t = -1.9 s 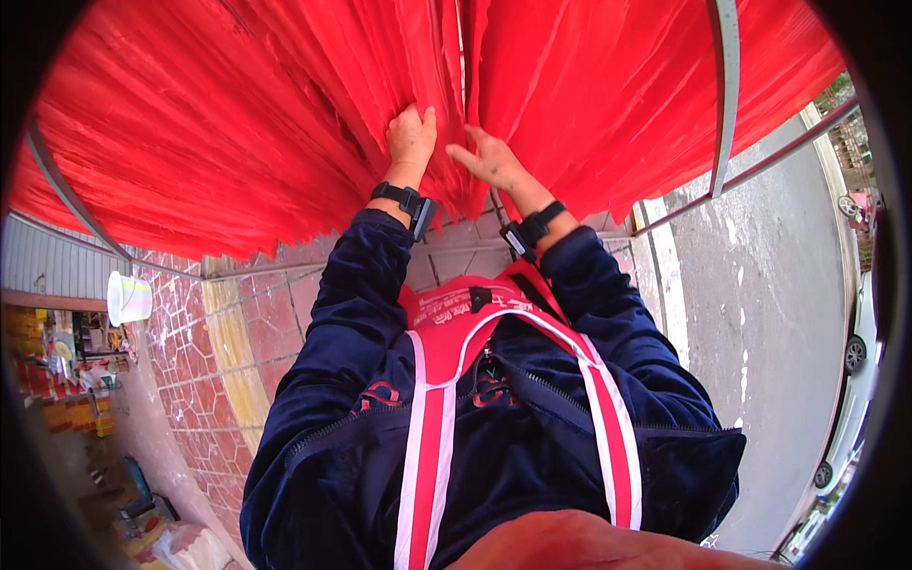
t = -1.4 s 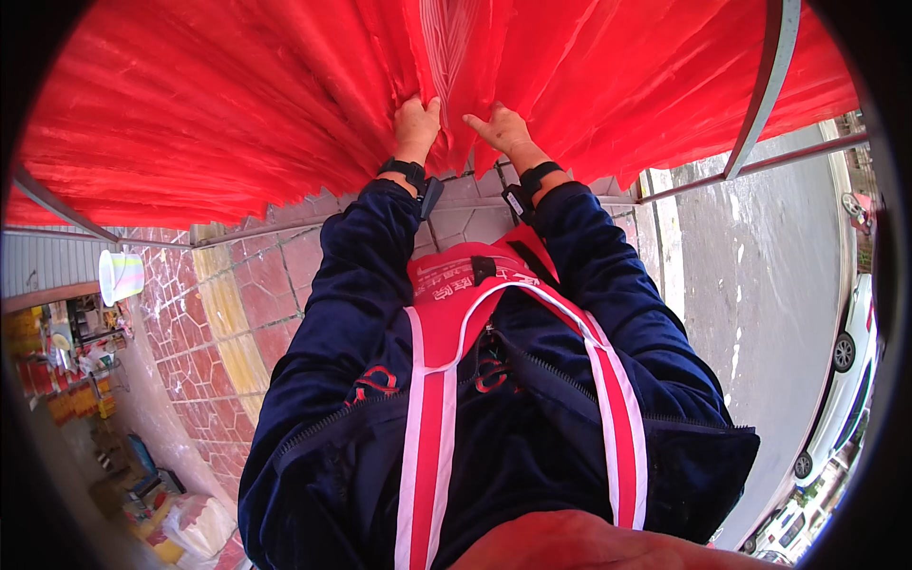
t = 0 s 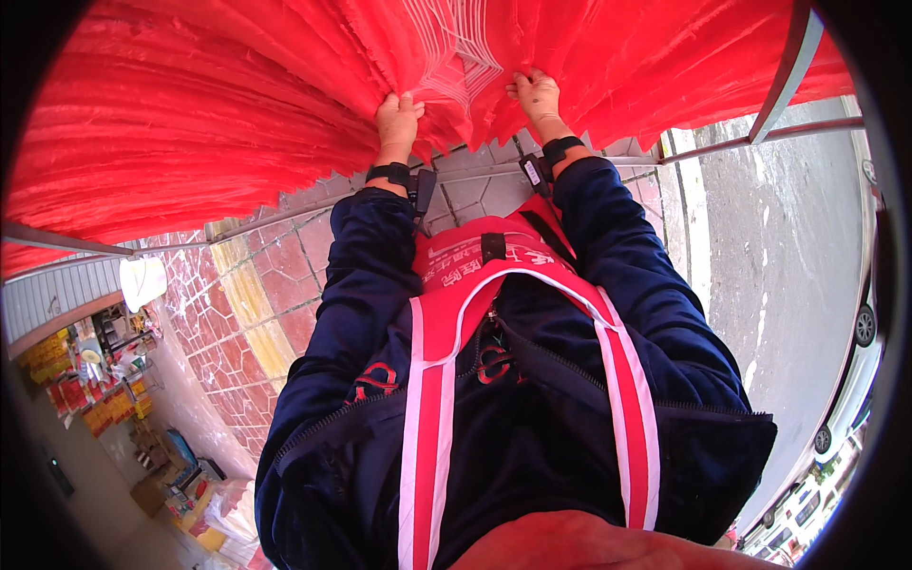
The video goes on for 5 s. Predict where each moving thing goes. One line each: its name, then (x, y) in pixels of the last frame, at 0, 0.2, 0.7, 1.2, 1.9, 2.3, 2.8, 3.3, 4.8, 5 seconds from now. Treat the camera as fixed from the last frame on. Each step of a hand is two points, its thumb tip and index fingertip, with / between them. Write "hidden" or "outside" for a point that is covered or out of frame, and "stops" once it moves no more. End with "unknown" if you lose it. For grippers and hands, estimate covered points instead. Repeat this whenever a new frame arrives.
red fabric bundle with pale edges: (463, 64) (463, 67) (466, 74) (462, 77) (449, 76) (458, 83) (462, 85) (465, 89) (464, 76) (463, 56)
left hand: (406, 91)/(412, 96) (385, 99)/(392, 103) (374, 110)/(381, 113) (426, 110)/(417, 109) (430, 113)/(424, 108) (429, 119)/(427, 123) (377, 131)/(374, 132) (390, 144)/(388, 143) (379, 127)/(384, 133) (399, 129)/(400, 144)
right hand: (513, 74)/(513, 71) (535, 75)/(533, 73) (549, 80)/(549, 85) (505, 91)/(525, 91) (464, 122)/(479, 119) (492, 109)/(489, 107) (555, 103)/(553, 99) (549, 122)/(542, 118) (565, 118)/(559, 120) (563, 119)/(558, 123)

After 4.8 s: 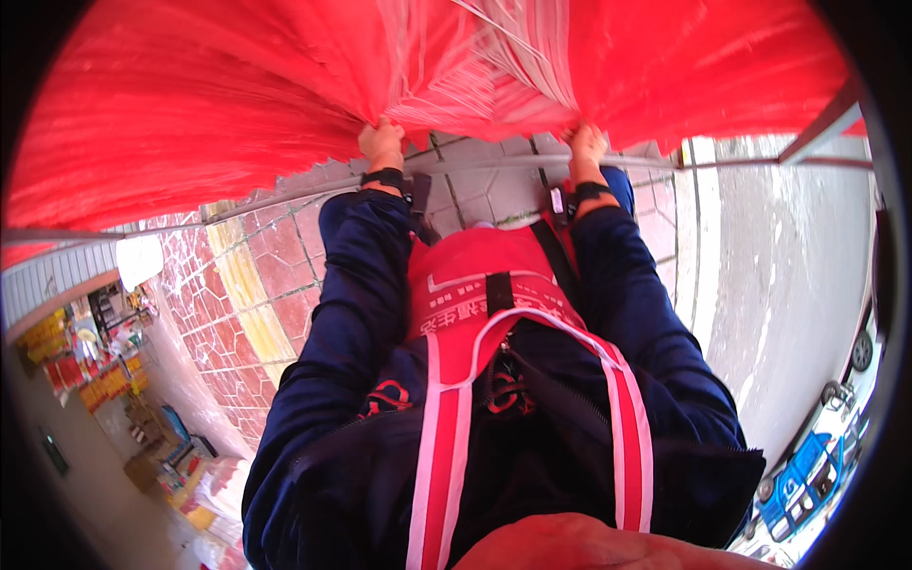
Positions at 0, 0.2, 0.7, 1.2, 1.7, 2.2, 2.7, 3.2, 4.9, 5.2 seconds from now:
red fabric bundle with pale edges: (477, 64) (478, 41) outside hidden hidden hidden hidden hidden hidden hidden
left hand: (379, 115)/(386, 122) (401, 118)/(403, 134) (438, 104)/(435, 104) outside unknown
right hand: (585, 117)/(579, 119) (583, 118)/(577, 121) (554, 101)/(552, 104) outside unknown

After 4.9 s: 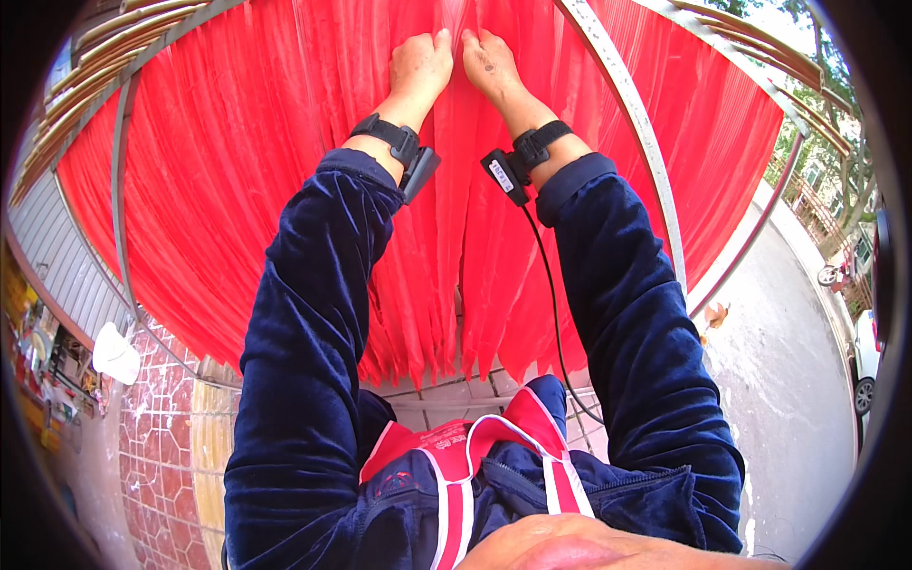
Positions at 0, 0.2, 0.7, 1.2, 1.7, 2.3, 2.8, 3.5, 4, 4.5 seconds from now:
red fabric bundle with pale edges: (456, 142) (456, 138) (457, 139) (461, 137) (463, 127) (463, 112) (457, 122) (453, 160) (459, 179) (462, 192)
left hand: (447, 31)/(428, 45) (425, 31)/(421, 47) (415, 31)/(411, 48) (432, 59)/(422, 75) (406, 61)/(397, 74) (427, 5)/(417, 18) (391, 21)/(391, 28) (435, 132)/(424, 145) (426, 162)/(423, 173) (408, 165)/(410, 182)
right hand: (461, 31)/(474, 36) (481, 35)/(482, 39) (492, 33)/(497, 36) (489, 63)/(488, 62) (510, 61)/(512, 68) (477, 21)/(481, 22) (515, 34)/(517, 33) (474, 113)/(472, 115) (488, 155)/(480, 156) (511, 158)/(507, 162)

